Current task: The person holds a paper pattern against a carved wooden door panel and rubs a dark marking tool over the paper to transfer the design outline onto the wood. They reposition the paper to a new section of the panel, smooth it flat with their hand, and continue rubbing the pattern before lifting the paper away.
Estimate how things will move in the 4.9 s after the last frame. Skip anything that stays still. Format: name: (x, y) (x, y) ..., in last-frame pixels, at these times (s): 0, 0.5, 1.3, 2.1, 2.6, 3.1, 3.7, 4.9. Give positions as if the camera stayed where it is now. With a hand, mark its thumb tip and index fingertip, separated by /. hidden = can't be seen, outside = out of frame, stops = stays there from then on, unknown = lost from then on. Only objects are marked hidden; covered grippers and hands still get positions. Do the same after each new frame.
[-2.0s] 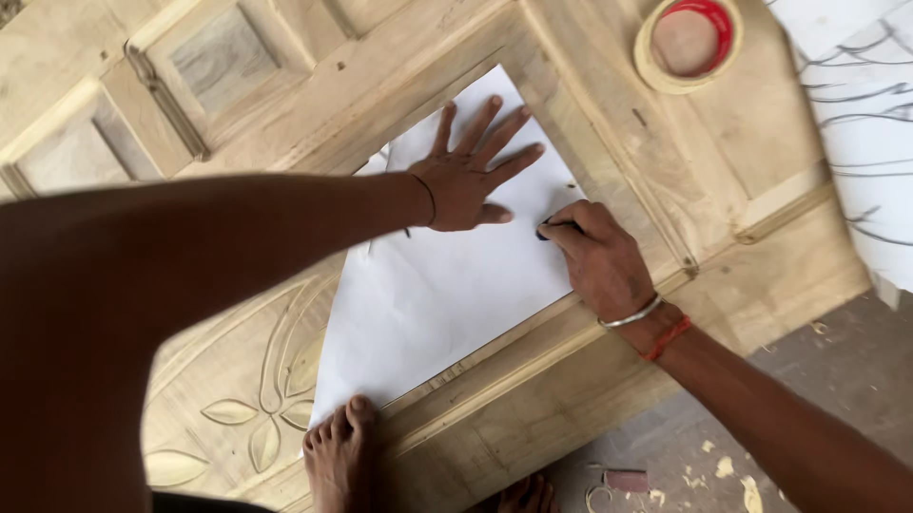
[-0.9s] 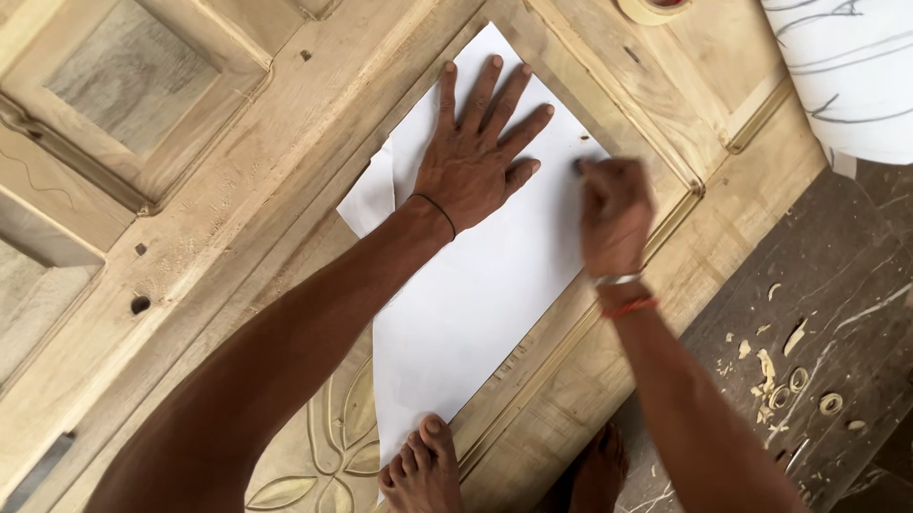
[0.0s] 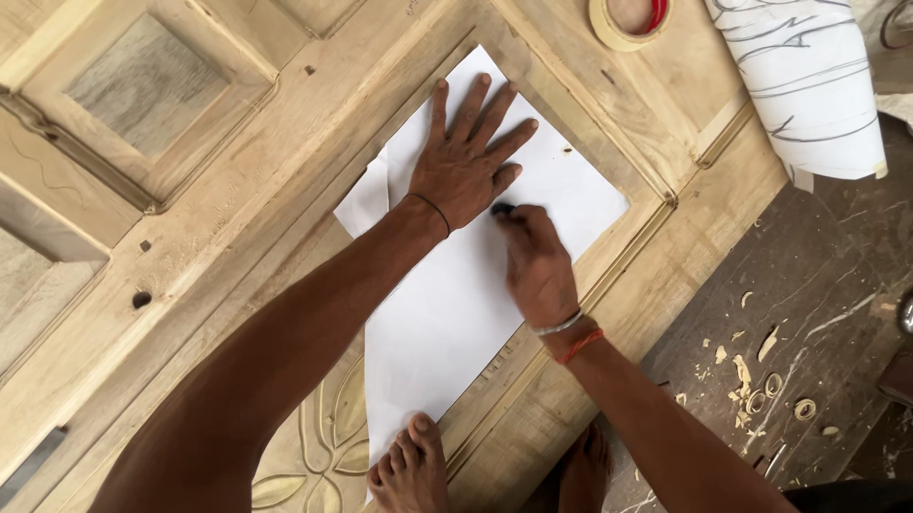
small dark marking tool: (502, 211) (566, 203) (542, 208) (507, 249) (488, 234) (454, 323) (458, 232) (381, 307)
left hand: (519, 167)/(531, 121) (554, 184)/(568, 140) (539, 178)/(555, 136) (525, 184)/(536, 138) (504, 190)/(515, 145) (500, 190)/(511, 145) (489, 188)/(501, 143) (474, 198)/(487, 151)
right hand: (536, 223)/(521, 204) (580, 253)/(563, 218) (567, 229)/(547, 202) (529, 275)/(497, 253) (490, 306)/(465, 286) (490, 333)/(454, 316) (474, 270)/(447, 249) (413, 309)/(381, 293)

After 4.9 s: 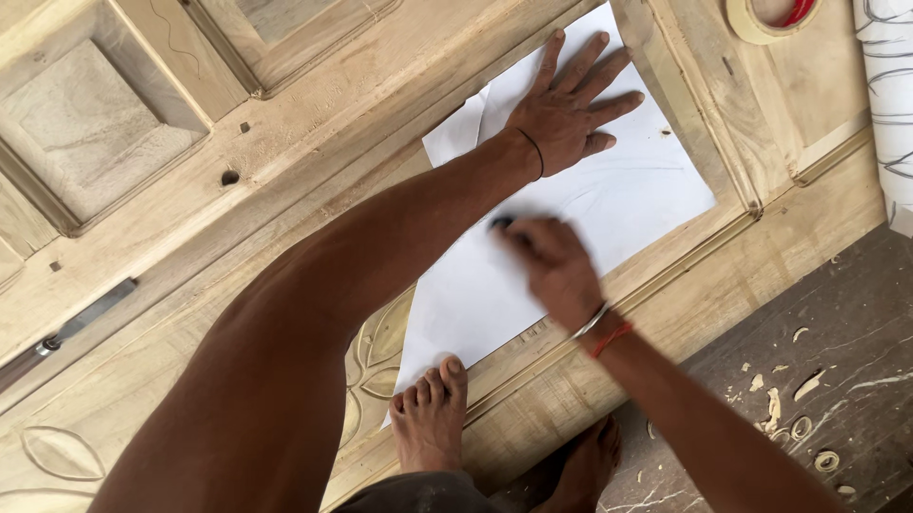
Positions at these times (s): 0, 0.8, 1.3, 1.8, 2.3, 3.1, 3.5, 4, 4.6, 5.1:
small dark marking tool: (502, 224) (580, 181) (491, 224) (565, 185) (592, 170) (641, 150) (515, 189) (556, 175) (531, 187) (555, 193)
left hand: (612, 144)/(638, 101) (610, 153)/(639, 110) (614, 146)/(638, 108) (620, 135)/(634, 104) (631, 124)/(637, 107) (623, 123)/(633, 103) (625, 120)/(637, 102) (623, 116)/(632, 99) (620, 113)/(630, 96) (613, 122)/(626, 102)
right hand: (530, 234)/(508, 209) (567, 218)/(557, 182) (530, 225)/(515, 205) (559, 218)/(550, 190) (592, 199)/(584, 176) (635, 171)/(635, 145) (511, 215)/(500, 195) (561, 193)/(552, 173) (544, 208)/(537, 191) (544, 241)/(529, 217)

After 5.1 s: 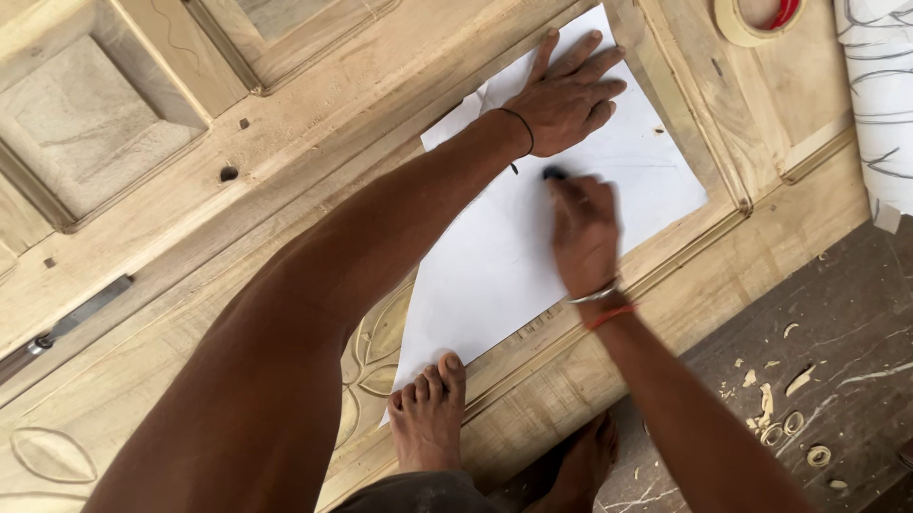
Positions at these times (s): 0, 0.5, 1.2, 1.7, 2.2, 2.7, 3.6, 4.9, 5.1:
small dark marking tool: (553, 175) (470, 298) (458, 313) (499, 186) (488, 303) (550, 258) (540, 292) (596, 240) (584, 235)
left hand: (607, 108)/(618, 90) (590, 143)/(622, 84) stops
right hand: (543, 224)/(528, 200) (505, 298)/(480, 283) (498, 319)/(467, 298) (496, 245)/(481, 214) (500, 308)/(488, 292) (530, 291)/(524, 275) (546, 317)/(535, 304) (591, 268)/(589, 258) (591, 260)/(578, 243)

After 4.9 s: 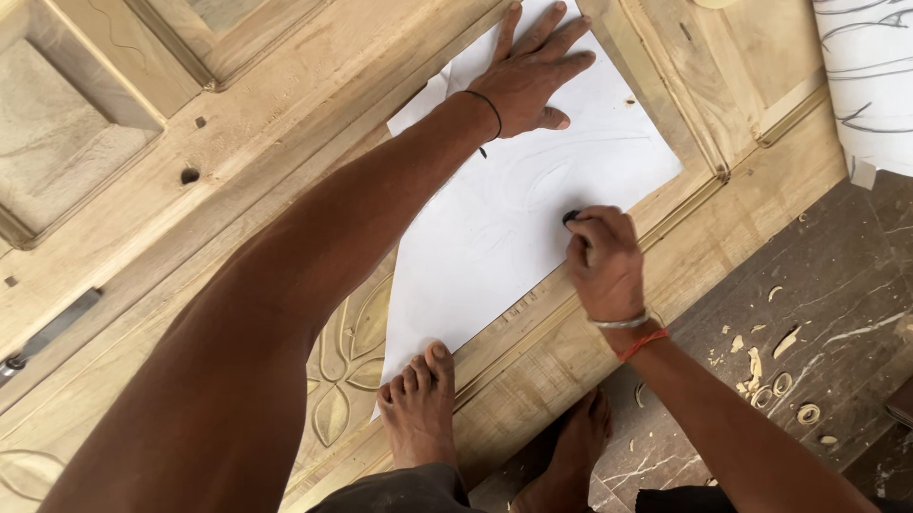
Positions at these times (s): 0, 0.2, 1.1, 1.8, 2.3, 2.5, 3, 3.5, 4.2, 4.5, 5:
small dark marking tool: (572, 218) (559, 213) (549, 198) (551, 233) (589, 180) (517, 197) (583, 97) (590, 103) (585, 88) (525, 91) (526, 56)
left hand: (564, 126)/(590, 59) (565, 124)/(592, 56) (568, 124)/(595, 55) (563, 127)/(589, 59) (564, 125)/(590, 55) (565, 121)/(593, 51) (559, 85)/(591, 36) (468, 92)/(482, 50) (486, 121)/(476, 72) (489, 118)/(473, 66) (507, 136)/(469, 65)
right hand: (569, 246)/(567, 236) (568, 238)/(554, 222) (571, 220)/(559, 197) (576, 238)/(567, 216) (588, 200)/(579, 187) (543, 209)/(532, 188) (574, 138)/(570, 115) (592, 130)/(582, 115) (587, 116)/(579, 101) (531, 120)/(520, 97) (533, 91)/(518, 73)

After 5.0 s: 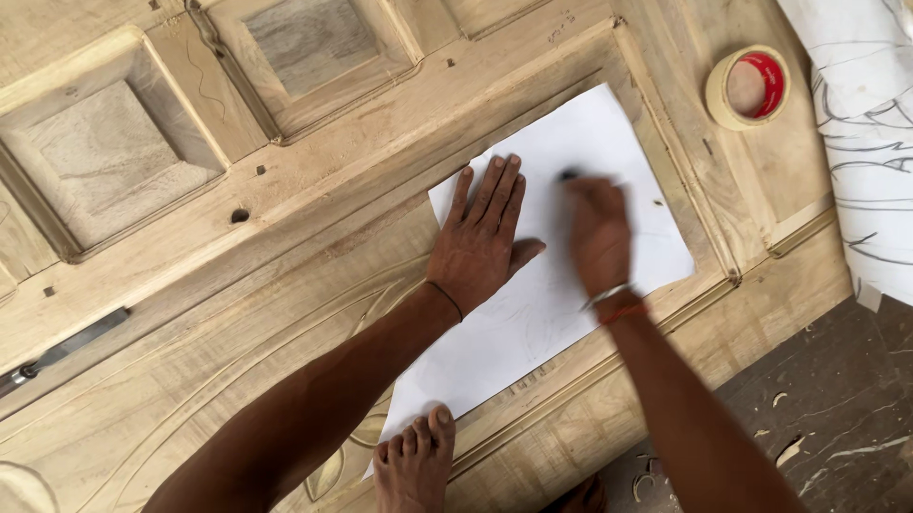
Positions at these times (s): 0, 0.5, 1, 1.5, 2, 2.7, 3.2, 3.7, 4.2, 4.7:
small dark marking tool: (569, 177) (585, 161) (572, 176) (539, 197) (576, 138) (578, 121) (529, 140) (532, 137) (559, 129) (537, 148)
right hand: (572, 207)/(560, 189) (590, 176)/(593, 151) (571, 205)/(573, 187) (562, 208)/(550, 185) (585, 160)/(567, 148) (578, 144)/(568, 129) (554, 149)/(543, 132) (558, 145)/(543, 130) (565, 145)/(554, 130) (549, 167)/(541, 155)

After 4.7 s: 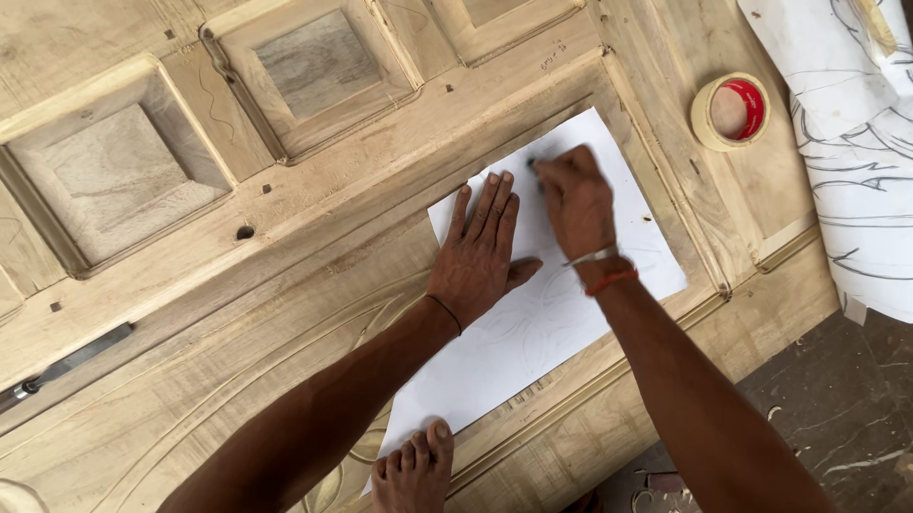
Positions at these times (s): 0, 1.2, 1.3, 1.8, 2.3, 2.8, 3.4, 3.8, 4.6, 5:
small dark marking tool: (532, 164) (520, 220) (570, 194) (529, 244) (590, 177) (600, 171) (621, 181) (614, 179) (548, 189) (593, 201)
left hand: (542, 260)/(509, 194) (544, 277)/(507, 232) (546, 275)/(507, 234) (546, 283)/(508, 238) (551, 274)/(536, 221) (551, 266)/(540, 213) (550, 267)/(538, 215) stops
right hand: (544, 182)/(536, 171) (554, 220)/(535, 208) (564, 222)/(545, 206) (558, 245)/(547, 231) (595, 194)/(589, 182) (602, 185)/(600, 174) (619, 189)/(614, 179) (612, 189)/(611, 178) (565, 200)/(558, 190) (590, 215)/(583, 199)

